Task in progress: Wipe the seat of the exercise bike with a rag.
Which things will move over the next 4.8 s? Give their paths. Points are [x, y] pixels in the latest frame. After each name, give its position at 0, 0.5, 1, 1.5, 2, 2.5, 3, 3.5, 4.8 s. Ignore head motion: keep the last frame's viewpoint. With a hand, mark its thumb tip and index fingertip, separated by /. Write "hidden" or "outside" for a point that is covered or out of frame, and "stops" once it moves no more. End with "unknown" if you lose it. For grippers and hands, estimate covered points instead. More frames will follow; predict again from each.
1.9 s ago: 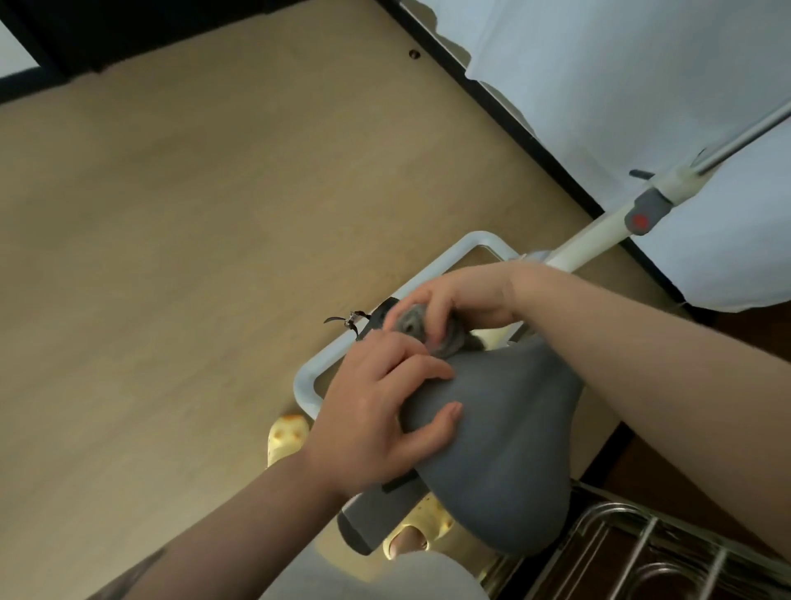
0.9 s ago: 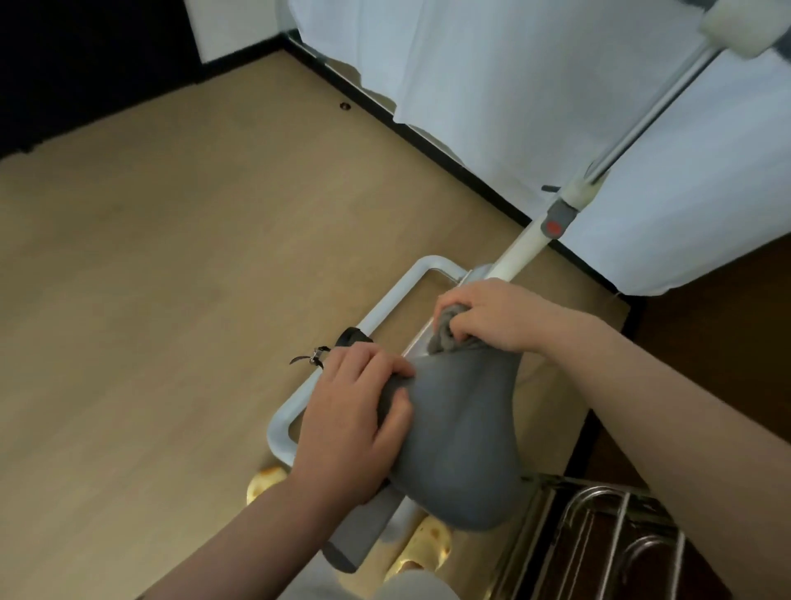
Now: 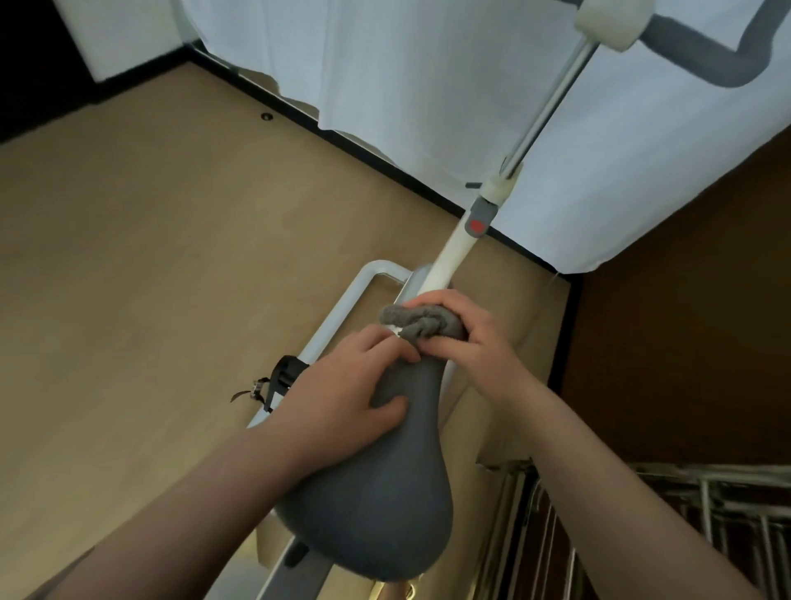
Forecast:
gray rag: [424, 323] [443, 300] [450, 307] [469, 328] [451, 440] [426, 452] [382, 469] [383, 502] [330, 512]
left hand: [409, 398]/[424, 360] [422, 382]/[430, 345] [422, 379]/[429, 343] [406, 403]/[414, 357] [394, 412]/[405, 368] [368, 413]/[390, 391] [353, 437]/[385, 432] [353, 435]/[388, 423] [337, 425]/[373, 419]
right hand: [417, 343]/[406, 315] [422, 292]/[424, 292] [426, 307]/[436, 294] [449, 323]/[466, 309] [429, 431]/[442, 407] [403, 446]/[428, 412] [360, 475]/[391, 431] [367, 514]/[398, 456] [307, 500]/[362, 466]

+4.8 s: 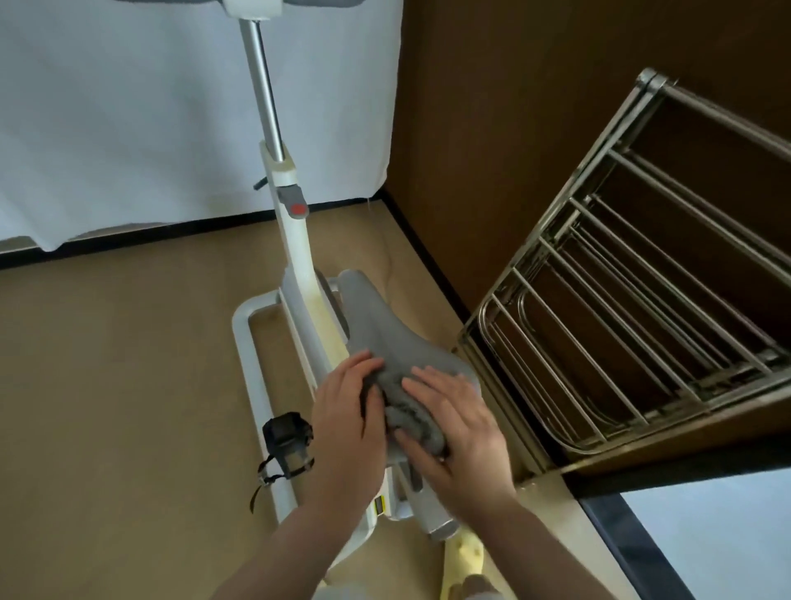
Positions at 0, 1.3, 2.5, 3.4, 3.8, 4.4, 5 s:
gray rag: [415, 418] [383, 368] [418, 437] [436, 335] [375, 340] [355, 271] [359, 318]
left hand: [368, 383]/[381, 362] [372, 388]/[355, 374] [338, 387]/[359, 377] [376, 359]/[378, 334] [359, 354]/[365, 342] [351, 361]/[365, 349] [350, 345]/[368, 356]
right hand: [398, 429]/[405, 381] [380, 386]/[350, 358] [398, 449]/[402, 406] [418, 338]/[426, 322] [373, 360]/[350, 321] [346, 285]/[341, 260] [354, 333]/[337, 298]

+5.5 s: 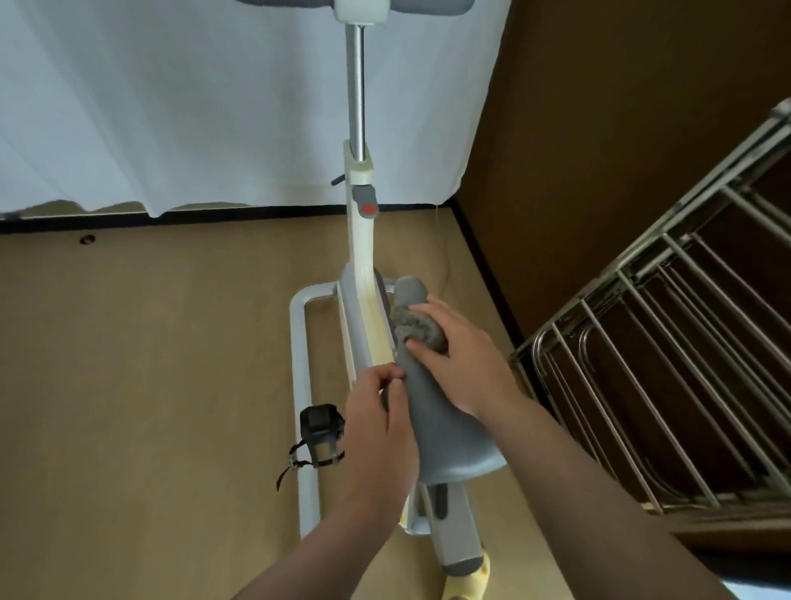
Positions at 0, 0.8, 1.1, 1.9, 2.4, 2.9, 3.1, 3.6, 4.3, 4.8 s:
gray rag: [419, 329] [459, 411] [470, 428] [482, 374] [417, 426] [489, 351] [491, 358] [397, 288] [417, 439] [485, 431]
left hand: [393, 378]/[410, 377] [399, 380]/[412, 376] [431, 393]/[424, 362] [397, 358]/[412, 350] [361, 389]/[383, 375] [403, 358]/[415, 361] [406, 359]/[413, 358] [378, 372]/[397, 366] [386, 397]/[401, 384] [411, 404]/[409, 374]
right hand: [406, 338]/[406, 303] [446, 421]/[444, 380] [454, 444]/[458, 396] [464, 389]/[462, 356] [425, 437]/[384, 406] [473, 368]/[471, 341] [470, 366]/[474, 347] [385, 300]/[384, 285] [408, 461]/[406, 403] [461, 432]/[482, 394]

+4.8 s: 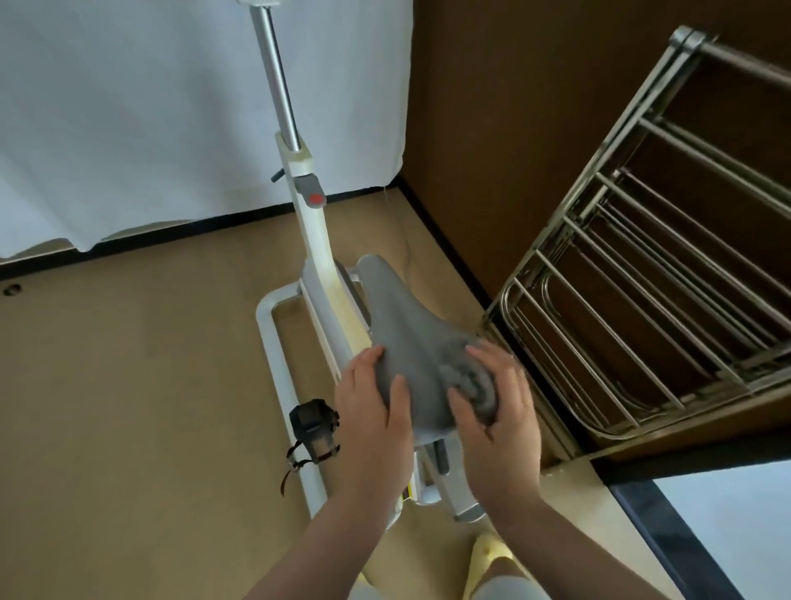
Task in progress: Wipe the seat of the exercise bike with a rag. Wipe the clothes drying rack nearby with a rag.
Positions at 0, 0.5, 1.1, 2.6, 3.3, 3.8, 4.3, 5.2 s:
gray rag: [468, 381] [489, 365] [534, 365] outside outside outside outside outside
left hand: [395, 373]/[387, 346] [435, 377]/[427, 349] [485, 376]/[489, 327] outside outside outside outside outside
right hand: [446, 387]/[459, 347] [469, 387]/[471, 336] [519, 366]/[516, 332] outside outside outside outside outside

